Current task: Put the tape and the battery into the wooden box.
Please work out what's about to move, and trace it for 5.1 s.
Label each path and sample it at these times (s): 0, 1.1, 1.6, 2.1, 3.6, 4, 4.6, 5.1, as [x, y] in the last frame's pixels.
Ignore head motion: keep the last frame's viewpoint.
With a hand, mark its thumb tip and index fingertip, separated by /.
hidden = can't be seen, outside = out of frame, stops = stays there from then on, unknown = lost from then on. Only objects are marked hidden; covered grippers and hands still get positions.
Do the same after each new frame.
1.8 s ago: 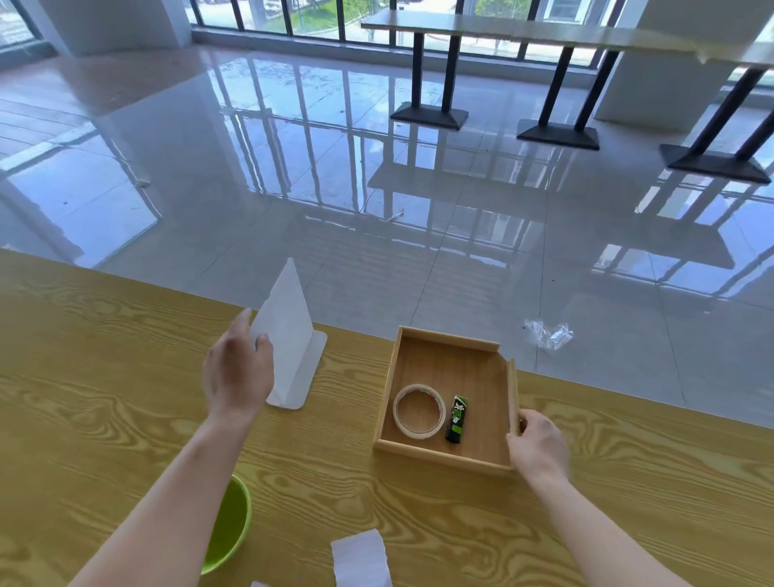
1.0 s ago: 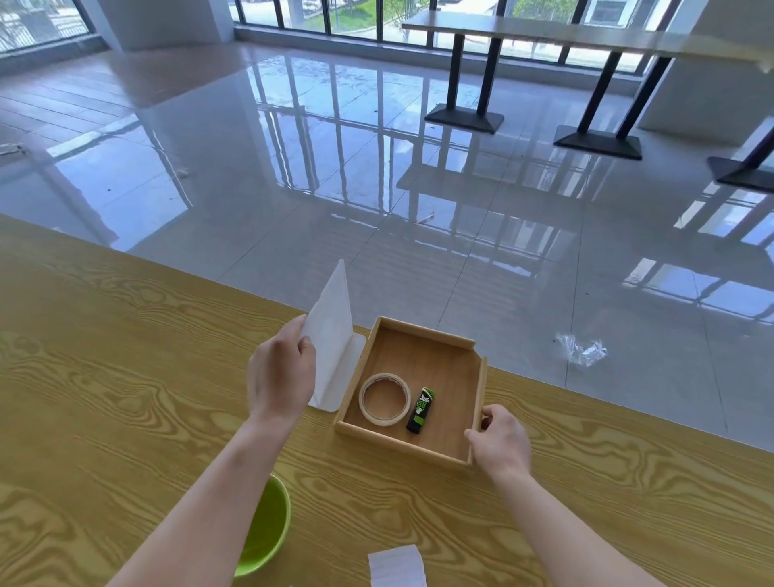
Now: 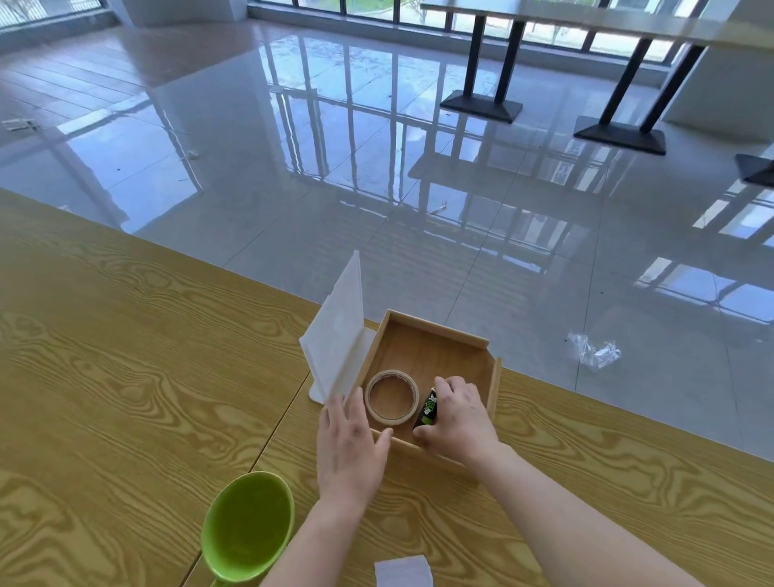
wooden box: [429, 381] [429, 381] [429, 381] [429, 381] [427, 388] [423, 396] stops
roll of clear tape: [392, 397] [392, 397] [409, 384] [414, 361] stops
black and green battery: [428, 409] [387, 348] stops
left hand: [391, 422]/[357, 385] [403, 437]/[345, 396] [403, 437]/[346, 397] [403, 436]/[346, 397] [387, 440]/[344, 405] [375, 433]/[350, 409] [363, 432]/[349, 412] [367, 428]/[346, 406]
right hand: [412, 427]/[435, 384] [386, 353]/[405, 328] [428, 373]/[433, 371] [434, 351]/[440, 353] [480, 434]/[496, 421] [480, 444]/[495, 430] stops

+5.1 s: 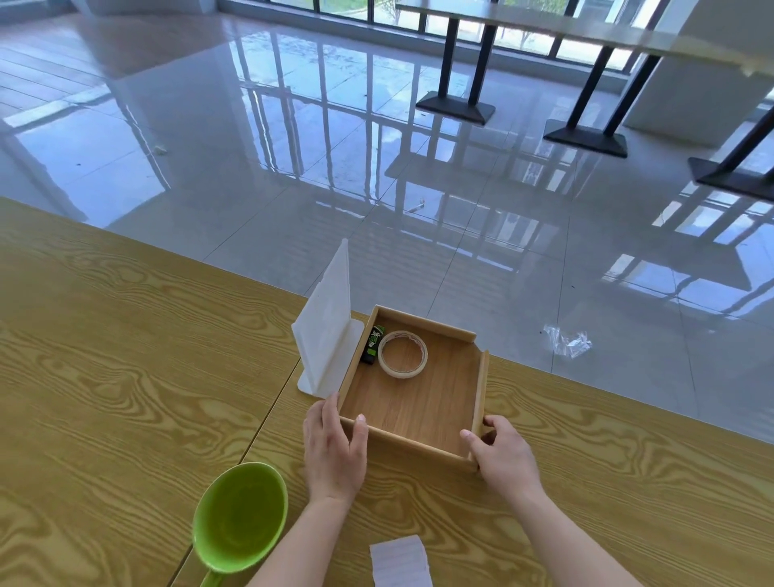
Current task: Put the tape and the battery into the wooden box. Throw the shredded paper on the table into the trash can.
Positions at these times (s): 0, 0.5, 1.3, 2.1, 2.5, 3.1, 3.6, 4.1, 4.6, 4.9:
lined paper scrap: [400, 564] [400, 564] [393, 536] [397, 520] [412, 504] [525, 542] outside outside outside outside
left hand: [359, 415]/[337, 394] [373, 451]/[350, 405] outside outside outside outside outside outside outside outside
right hand: [464, 427]/[484, 414] [466, 450]/[478, 416] outside/[403, 562] outside outside/[444, 566] outside outside outside outside outside

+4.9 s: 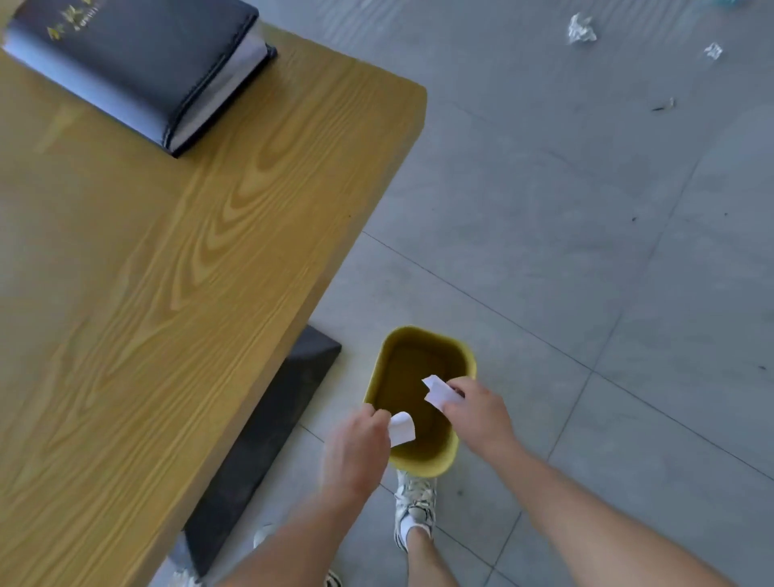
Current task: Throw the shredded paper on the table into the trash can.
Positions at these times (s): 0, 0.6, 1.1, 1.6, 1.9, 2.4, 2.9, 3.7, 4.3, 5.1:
lined paper scrap: [439, 392] [423, 398] hidden hidden hidden hidden hidden hidden hidden hidden
long white paper scrap: [400, 428] [405, 396] hidden hidden hidden hidden hidden hidden hidden hidden
left hand: [382, 424]/[387, 421] [399, 406]/[408, 396] [387, 402]/[387, 395] [373, 443]/[372, 422] [321, 527]/[331, 474] outside unknown
right hand: [440, 395]/[445, 402] [428, 389]/[436, 369] [426, 384]/[436, 363] [420, 406]/[436, 369] [389, 445]/[409, 384] outside outside outside outside outside

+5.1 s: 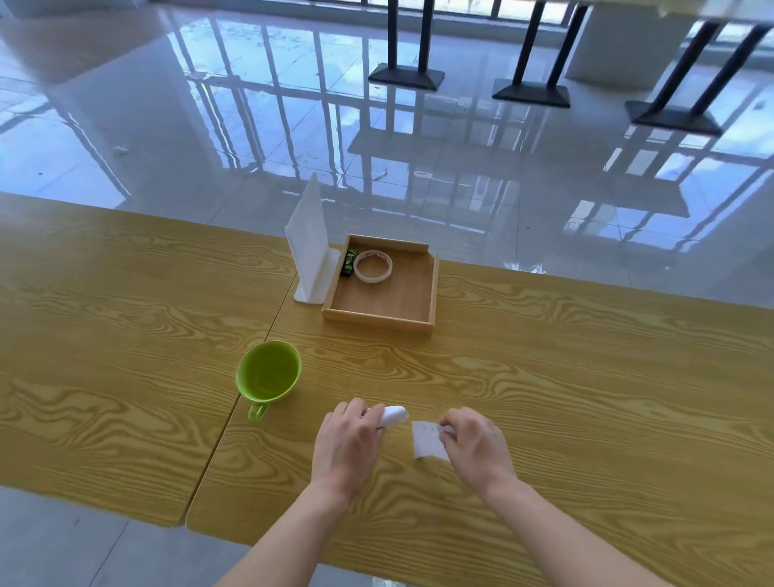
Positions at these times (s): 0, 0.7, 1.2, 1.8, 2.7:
square white paper scrap: [392, 415] [508, 419] [701, 510] outside outside
paper scrap with handwriting: [429, 439] [533, 456] [706, 556] outside outside
left hand: [380, 429]/[381, 413] [492, 421]/[496, 414] [681, 510]/[690, 500] outside outside
right hand: [451, 427]/[443, 430] [563, 459]/[551, 457] [759, 577]/[742, 573] outside outside

